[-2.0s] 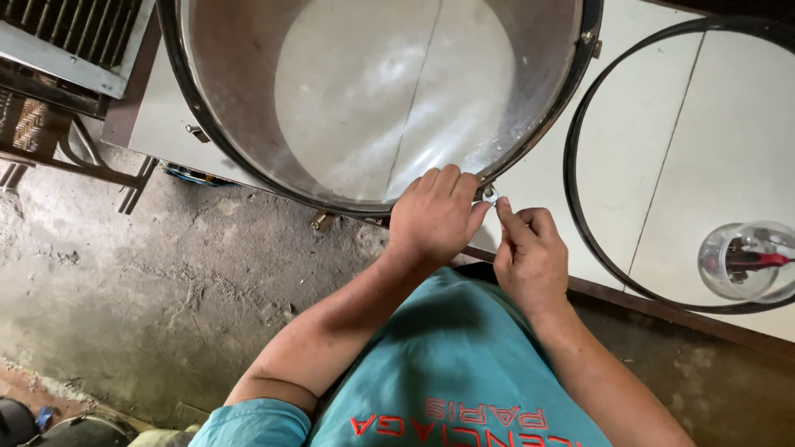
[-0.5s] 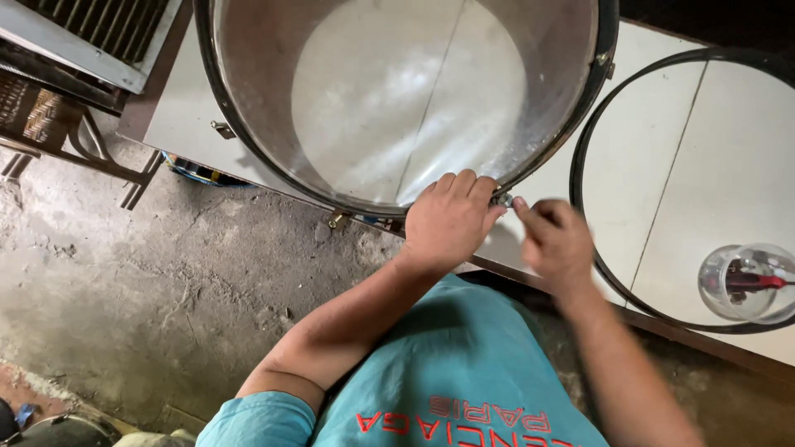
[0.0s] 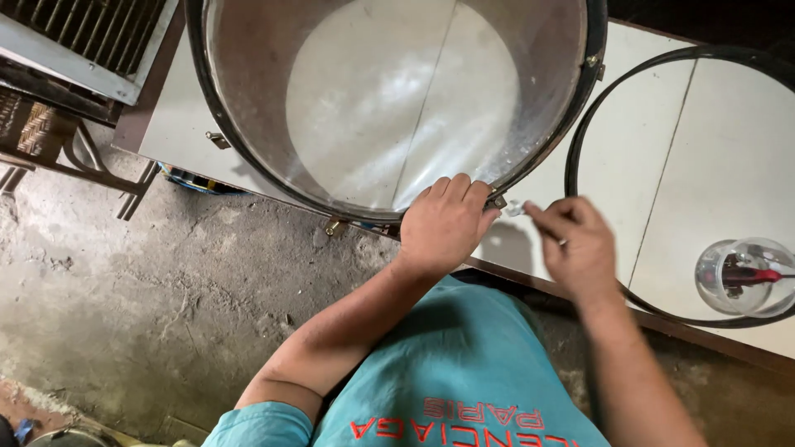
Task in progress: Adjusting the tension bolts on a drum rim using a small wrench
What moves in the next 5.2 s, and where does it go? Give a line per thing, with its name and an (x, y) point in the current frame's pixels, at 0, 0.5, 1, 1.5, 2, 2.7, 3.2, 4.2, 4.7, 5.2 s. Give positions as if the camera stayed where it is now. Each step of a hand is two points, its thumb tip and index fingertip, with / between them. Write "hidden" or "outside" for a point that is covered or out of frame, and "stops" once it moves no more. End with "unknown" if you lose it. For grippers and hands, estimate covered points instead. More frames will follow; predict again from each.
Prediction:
small silver wrench: (527, 214) (518, 207) (518, 213) (511, 211) (509, 201) (523, 213) (498, 216) (507, 202) (505, 214) (501, 220)
left hand: (495, 211)/(477, 198) (476, 208)/(481, 194) (471, 206)/(481, 192) (471, 207)/(479, 197) (468, 206)/(480, 193) (466, 214)/(479, 190) (438, 214)/(481, 192) (439, 218)/(481, 191) (440, 219)/(478, 193) (425, 219)/(470, 197)
right hand: (539, 222)/(526, 212) (524, 222)/(512, 206) (528, 218)/(517, 210) (524, 221)/(514, 208) (530, 207)/(511, 197) (530, 221)/(510, 206) (500, 232)/(498, 219) (519, 200)/(509, 201) (505, 228)/(507, 214) (504, 224)/(500, 210)

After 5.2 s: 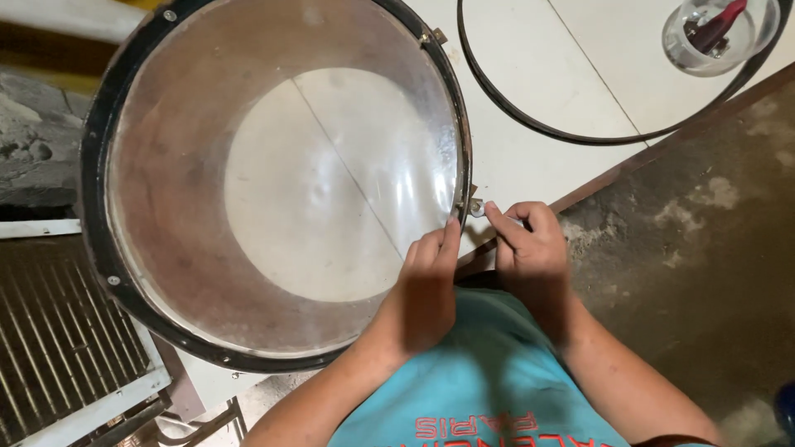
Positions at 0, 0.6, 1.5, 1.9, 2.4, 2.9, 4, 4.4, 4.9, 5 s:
small silver wrench: (494, 215) (491, 177) (494, 221) (480, 224) (497, 200) (506, 187) (483, 220) (493, 212) (480, 186) (481, 188)
right hand: (500, 214)/(486, 209) (498, 178)/(481, 188) (504, 245)/(488, 229) (484, 250)/(467, 237) (516, 207)/(509, 212) (528, 182)/(513, 179) (495, 243)/(490, 211) (504, 232)/(491, 208) (484, 181)/(483, 185) (485, 180)/(487, 183)

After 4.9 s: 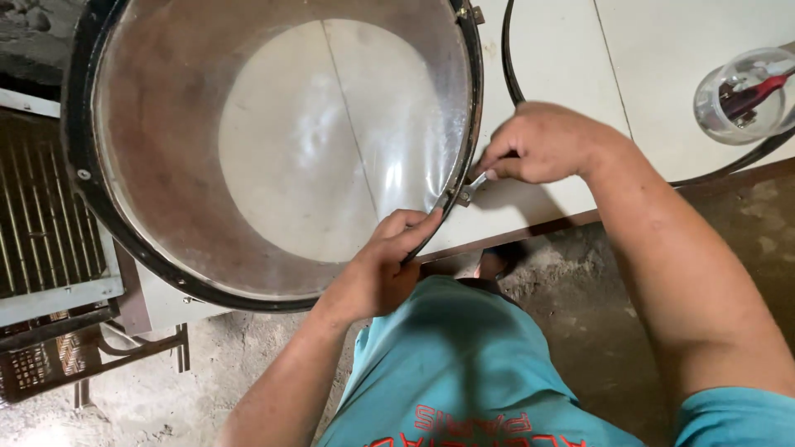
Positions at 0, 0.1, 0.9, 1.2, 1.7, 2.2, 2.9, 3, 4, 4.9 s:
small silver wrench: (477, 183) (477, 185) (479, 213) (479, 212) (478, 182) (484, 210) (491, 200) (505, 204) (476, 216) (484, 215)
right hand: (482, 179)/(480, 183) (484, 178)/(484, 182) (484, 229)/(482, 212) (481, 232)/(480, 212) (487, 176)/(493, 178) (465, 199)/(469, 191) (505, 215)/(498, 186) (521, 225)/(505, 222) (481, 231)/(467, 234) (508, 236)/(493, 220)

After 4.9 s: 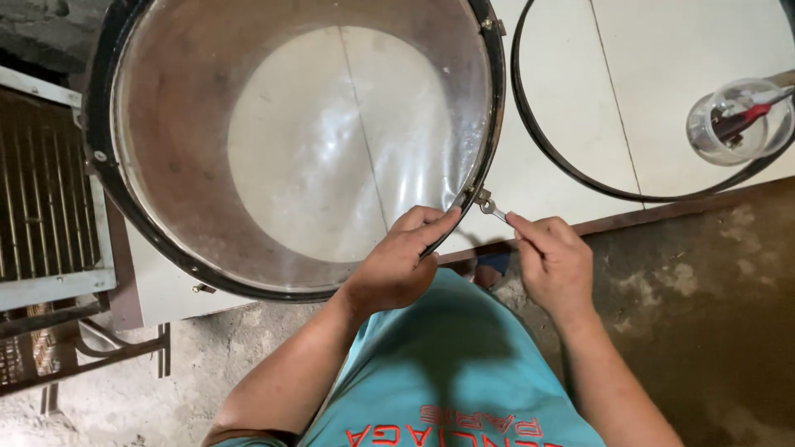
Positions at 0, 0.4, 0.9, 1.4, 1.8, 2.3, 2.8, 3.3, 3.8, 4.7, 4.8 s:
small silver wrench: (499, 214) (490, 212) (496, 183) (502, 205) (492, 210) (500, 201) (520, 166) (494, 210) stops
right hand: (521, 235)/(509, 219) (500, 249)/(497, 221) (529, 159)/(501, 171) (535, 226)/(514, 209) (508, 241)/(499, 215) (524, 224)/(506, 204) (552, 160)/(525, 157) (512, 231)/(501, 210) (511, 242)/(502, 205) (517, 222)/(502, 209) (513, 225)/(500, 209)

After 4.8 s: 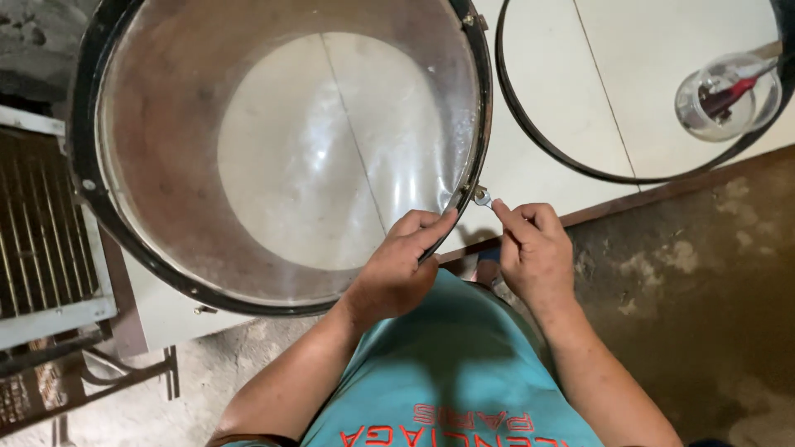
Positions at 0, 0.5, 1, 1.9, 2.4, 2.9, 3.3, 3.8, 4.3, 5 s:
small silver wrench: (491, 204) (487, 200) (510, 153) (484, 204) (486, 186) (514, 198) (508, 219) (486, 224) (475, 218) (492, 178)
right hand: (511, 220)/(496, 205) (512, 234)/(490, 199) (548, 137)/(507, 148) (500, 231)/(488, 203) (517, 177)/(488, 183) (558, 214)/(519, 195) (506, 236)/(496, 215) (491, 245)/(475, 235) (474, 237)/(458, 227) (509, 171)/(500, 171)

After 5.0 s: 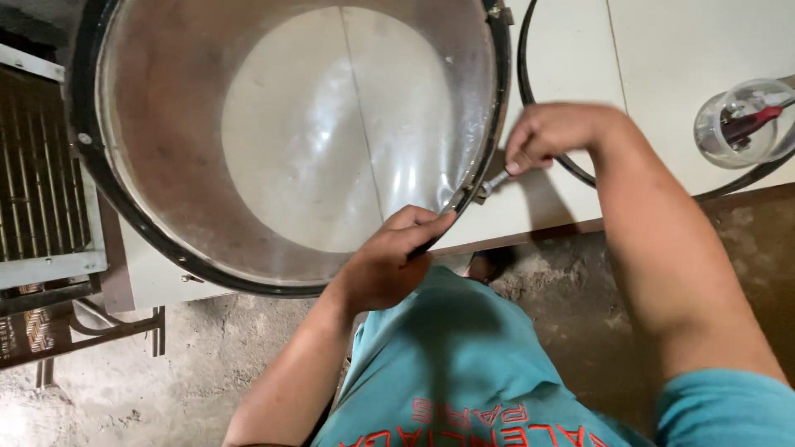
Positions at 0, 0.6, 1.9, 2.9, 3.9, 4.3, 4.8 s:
small silver wrench: (498, 180) (501, 215) (526, 175) (499, 210) (502, 204) (496, 176) (507, 202)
left hand: (426, 253)/(455, 216) (433, 239)/(454, 212) (441, 240)/(448, 212) (457, 224)/(472, 175) stops
right hand: (517, 175)/(508, 174) (512, 231)/(508, 218) (543, 169)/(541, 161) (511, 222)/(510, 218) (516, 215)/(517, 222) (503, 165)/(506, 159) (520, 218)/(520, 203)

